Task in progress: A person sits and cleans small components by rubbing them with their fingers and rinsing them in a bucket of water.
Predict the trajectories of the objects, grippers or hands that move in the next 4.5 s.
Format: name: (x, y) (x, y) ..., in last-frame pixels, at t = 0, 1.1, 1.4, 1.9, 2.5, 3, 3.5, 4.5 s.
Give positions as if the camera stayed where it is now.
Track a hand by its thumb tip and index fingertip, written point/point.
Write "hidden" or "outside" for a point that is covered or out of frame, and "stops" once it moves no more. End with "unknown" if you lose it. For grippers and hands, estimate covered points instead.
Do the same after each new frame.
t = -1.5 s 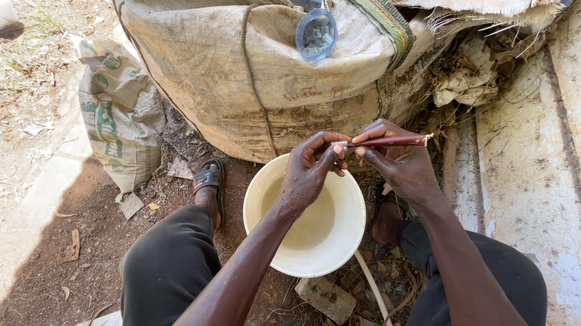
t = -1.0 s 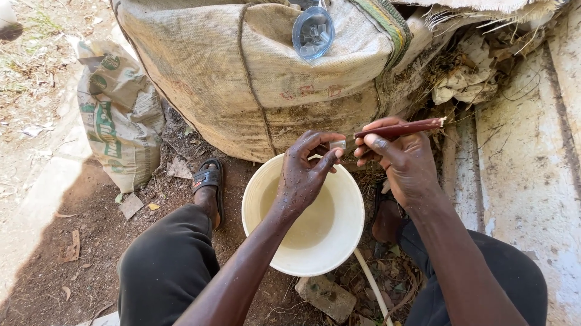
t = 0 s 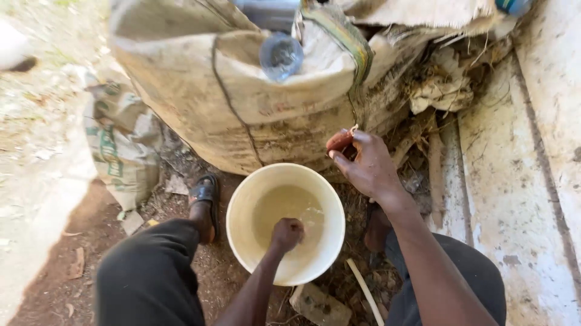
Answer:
reddish-brown stick tool: (341, 141) (342, 147) (339, 154) (339, 156) (331, 150) (335, 129) (307, 143) (311, 161)
small clear plastic tube piece: hidden hidden hidden hidden (297, 205) (298, 152) (288, 142) (293, 156)
left hand: (296, 226)/(301, 230) (299, 180)/(298, 183) (284, 220)/(273, 209) (297, 253)/(301, 250) (299, 199)/(305, 209) (290, 151)/(303, 151) (286, 145)/(295, 136) (298, 156)/(304, 151)
right hand: (333, 150)/(329, 149) (336, 157)/(333, 155) (332, 166)/(329, 164) (329, 167)/(325, 162) (329, 164)/(326, 161) (323, 145)/(317, 141) (313, 160)/(299, 130) (307, 163)/(307, 163)

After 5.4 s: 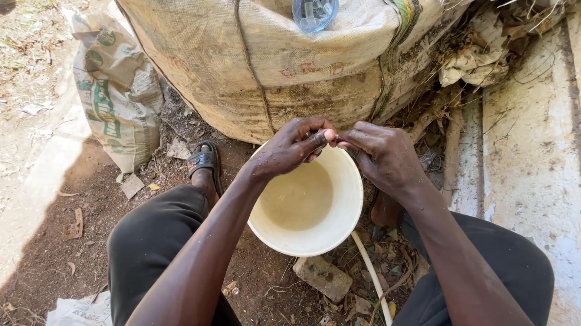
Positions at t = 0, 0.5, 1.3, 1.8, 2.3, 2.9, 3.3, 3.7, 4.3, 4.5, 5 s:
reddish-brown stick tool: (343, 140) (343, 141) (366, 137) (357, 134) (346, 144) (348, 146) (360, 140) (351, 121) (347, 121) (344, 120) (352, 118)
small clear plastic tube piece: (331, 138) (333, 138) (337, 125) (332, 124) (329, 138) (327, 123) (320, 115) (322, 121) (322, 123) stops
left hand: (334, 132)/(338, 141) (336, 125)/(339, 141) (332, 120)/(341, 119) (327, 119)/(337, 118) (332, 127)/(338, 129) (324, 114)/(336, 111) (313, 104)/(326, 108) (316, 106)/(327, 119) (315, 111)/(326, 123) (315, 110)/(326, 123) (315, 111)/(326, 128)
right hand: (346, 142)/(342, 143) (348, 142)/(341, 144) (351, 129)/(343, 126) (343, 125)/(334, 126) (340, 141)/(331, 152) (337, 125)/(338, 141) (362, 116)/(341, 131) (345, 123)/(342, 121) (333, 119)/(332, 118) (333, 120)/(330, 118) (341, 117)/(338, 115)

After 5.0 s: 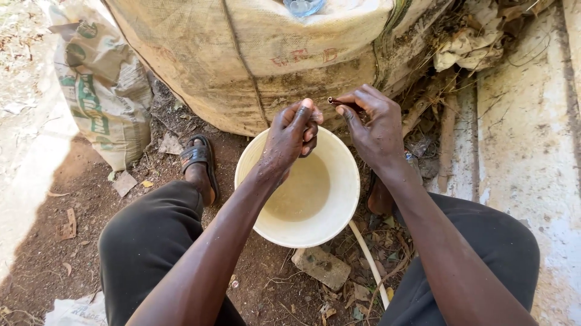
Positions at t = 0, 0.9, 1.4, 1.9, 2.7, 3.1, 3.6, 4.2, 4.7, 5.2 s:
reddish-brown stick tool: (349, 105) (329, 126) (335, 132) (343, 135) (330, 96) (334, 99) (328, 112) (339, 105) (332, 111) (337, 120)
small clear plastic tube piece: (316, 115) (315, 121) (317, 125) (314, 120) (324, 114) (325, 112) (320, 115) (330, 123) (324, 121) (322, 117)
left hand: (311, 98)/(322, 116) (311, 101)/(317, 119) (317, 107)/(322, 123) (308, 101)/(319, 123) (318, 104)/(326, 124) (318, 101)/(327, 121) (314, 106)/(322, 116) (322, 115)/(331, 122) (323, 119)/(331, 119) (326, 120)/(327, 100)
right hand: (337, 104)/(334, 102) (332, 126)/(325, 131) (324, 131)/(322, 139) (341, 140)/(337, 141) (334, 92)/(324, 97) (339, 94)/(333, 97) (332, 100)/(326, 101) (341, 106)/(332, 102) (343, 107)/(330, 103) (335, 96)/(324, 104)

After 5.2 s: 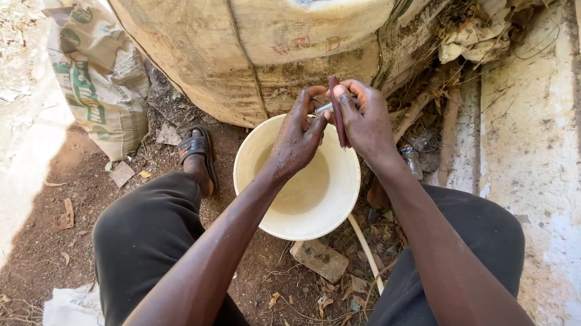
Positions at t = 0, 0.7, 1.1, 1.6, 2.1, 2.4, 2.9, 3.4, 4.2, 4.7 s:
reddish-brown stick tool: (339, 111) (336, 104) (342, 111) (348, 113) (364, 110) (368, 107) (382, 97) (375, 97) (394, 100) (368, 98)
small clear plastic tube piece: (323, 109) (331, 128) (336, 129) (320, 153) (310, 168) (305, 175) (339, 119) (344, 106) hidden hidden
left hand: (327, 111)/(328, 90) (339, 128)/(338, 127) (338, 134)/(335, 133) (292, 184)/(291, 181) (300, 195)/(298, 184) (307, 176)/(311, 174) (335, 132)/(339, 126) (338, 147)/(336, 150) (315, 156)/(317, 156) (293, 194)/(290, 195)
right hand: (337, 86)/(325, 95) (337, 105)/(332, 113) (342, 113)/(340, 126) (356, 111)/(353, 126) (375, 112)/(369, 123) (370, 106)/(365, 121) (363, 99)/(359, 105) (352, 105)/(350, 98) (374, 104)/(365, 102) (355, 102)/(355, 114)

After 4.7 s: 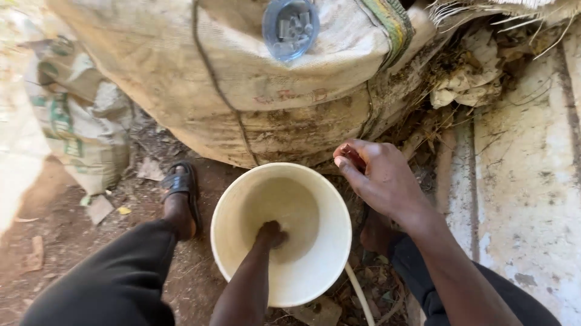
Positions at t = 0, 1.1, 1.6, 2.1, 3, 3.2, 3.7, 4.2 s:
reddish-brown stick tool: (350, 156) (325, 166) (319, 184) (308, 184) (315, 184) (308, 188) (313, 187) (312, 180)
small clear plastic tube piece: hidden (303, 160) (299, 173) (292, 172) (294, 170) (294, 170) (300, 161) (294, 168)
left hand: (277, 232)/(275, 232) (293, 147)/(310, 164) (293, 154)/(303, 177) (287, 150)/(293, 172) (288, 148)/(299, 169) (292, 149)/(299, 166) (295, 145)/(307, 156) (289, 142)/(300, 160)
right hand: (335, 161)/(336, 171) (321, 170)/(320, 158) (309, 181)/(307, 178) (298, 181)/(299, 185) (298, 180)/(298, 180) (297, 180)/(300, 185) (303, 167)/(312, 166) (292, 176)/(294, 176)

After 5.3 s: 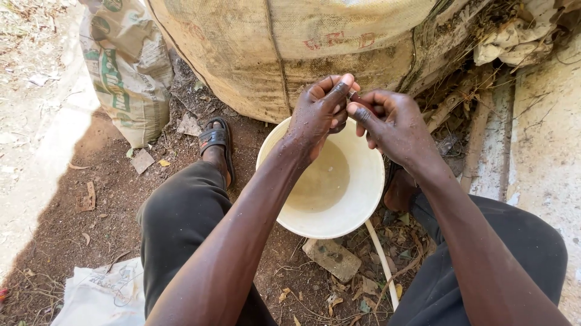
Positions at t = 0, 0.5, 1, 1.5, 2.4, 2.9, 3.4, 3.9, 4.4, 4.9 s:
reddish-brown stick tool: (361, 110) (354, 113) (362, 123) (371, 133) (370, 128) (368, 131) (368, 128) (363, 126) (364, 118) (360, 120)
left hand: (351, 76)/(358, 86) (350, 79)/(357, 93) (347, 77)/(357, 91) (351, 80)/(359, 91) (334, 79)/(349, 89) (350, 81)/(358, 94) (339, 82)/(348, 92) (347, 89)/(350, 92) (338, 88)/(343, 91) (339, 82)/(343, 84)
right hand: (353, 103)/(354, 108) (349, 104)/(346, 120) (347, 100)/(348, 118) (352, 103)/(352, 119) (358, 106)/(350, 123) (354, 107)/(351, 124) (352, 107)/(347, 125) (357, 102)/(350, 118) (363, 96)/(354, 113) (357, 96)/(349, 114)

